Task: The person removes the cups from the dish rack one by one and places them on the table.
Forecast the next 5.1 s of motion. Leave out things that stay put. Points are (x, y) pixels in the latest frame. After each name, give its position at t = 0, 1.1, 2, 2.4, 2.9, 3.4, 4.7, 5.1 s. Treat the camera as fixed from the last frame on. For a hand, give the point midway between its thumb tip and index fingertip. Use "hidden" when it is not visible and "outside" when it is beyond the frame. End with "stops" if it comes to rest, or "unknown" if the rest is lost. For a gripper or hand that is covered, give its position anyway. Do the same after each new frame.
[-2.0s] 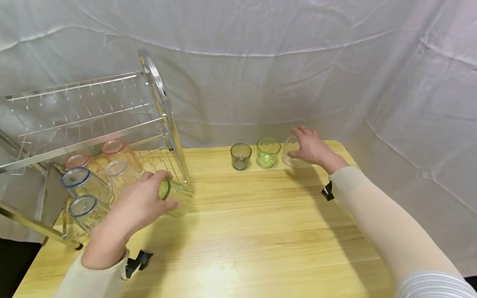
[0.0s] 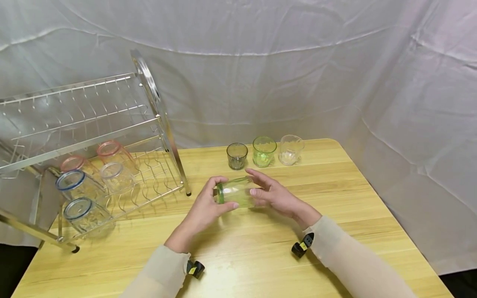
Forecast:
green glass cup: (236, 193) (238, 193) (263, 180) (278, 174) (295, 168) (312, 160) (315, 150) (315, 150)
left hand: (234, 192) (236, 192) (195, 187) (179, 188) (182, 194) unknown
right hand: (249, 180) (248, 184) (272, 171) (286, 166) (300, 159) (312, 152) (313, 143) (313, 143)

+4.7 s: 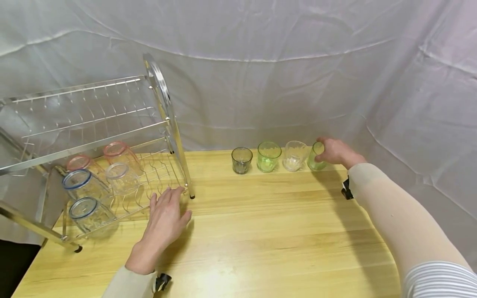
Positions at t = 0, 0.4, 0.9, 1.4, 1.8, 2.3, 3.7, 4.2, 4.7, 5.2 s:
clear glass cup: (122, 179) (122, 179) (122, 179) (122, 179) (122, 179) (122, 179) (126, 180) (127, 180) (129, 181) (132, 183)
left hand: (187, 199) (188, 199) (187, 199) (187, 199) (187, 199) (187, 199) (136, 169) (133, 172) (129, 177) (130, 181)

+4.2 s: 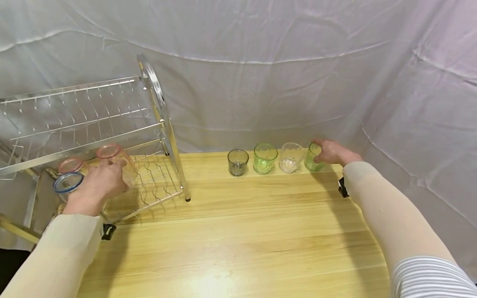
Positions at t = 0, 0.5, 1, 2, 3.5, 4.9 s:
clear glass cup: (121, 183) (122, 184) (126, 186) (144, 195) (185, 199) (220, 197)
left hand: (127, 174) (122, 180) (124, 184) (145, 193) (188, 200) (219, 196)
right hand: (314, 151) (314, 151) (314, 151) (314, 151) (304, 146) (244, 184)

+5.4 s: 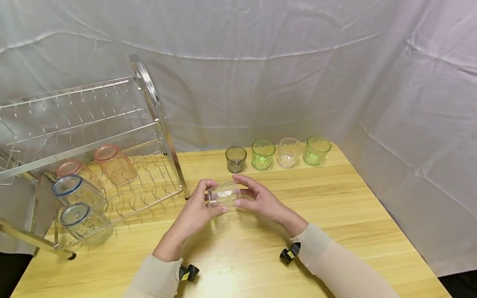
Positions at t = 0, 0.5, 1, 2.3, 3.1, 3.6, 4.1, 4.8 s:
clear glass cup: (224, 196) (225, 196) (226, 196) (242, 180) (245, 181) (243, 182) stops
left hand: (224, 196) (225, 198) (225, 198) (178, 191) (181, 198) stops
right hand: (235, 189) (235, 190) (235, 190) (249, 175) (244, 175) (238, 177) stops

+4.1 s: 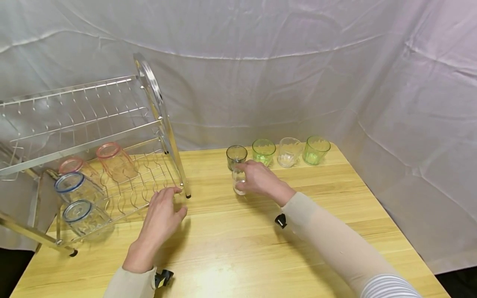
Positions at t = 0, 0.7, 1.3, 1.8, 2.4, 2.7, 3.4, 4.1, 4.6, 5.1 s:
left hand: (184, 198) (184, 198) (184, 198) (185, 198) (169, 182) (150, 166) (124, 159) (124, 158) (121, 160) (120, 161)

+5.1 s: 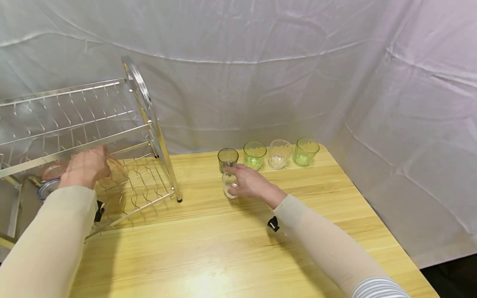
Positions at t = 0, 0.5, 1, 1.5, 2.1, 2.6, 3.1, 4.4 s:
pink glass cup: (110, 168) (114, 169) (125, 175) (133, 179) (147, 189) (166, 194) (196, 199) (233, 203)
left hand: (108, 166) (110, 167) (125, 177) (131, 180) (144, 188) (166, 195) (194, 200) (229, 207)
right hand: (227, 179) (227, 179) (227, 179) (227, 179) (233, 177) (240, 179) (246, 178) (243, 196)

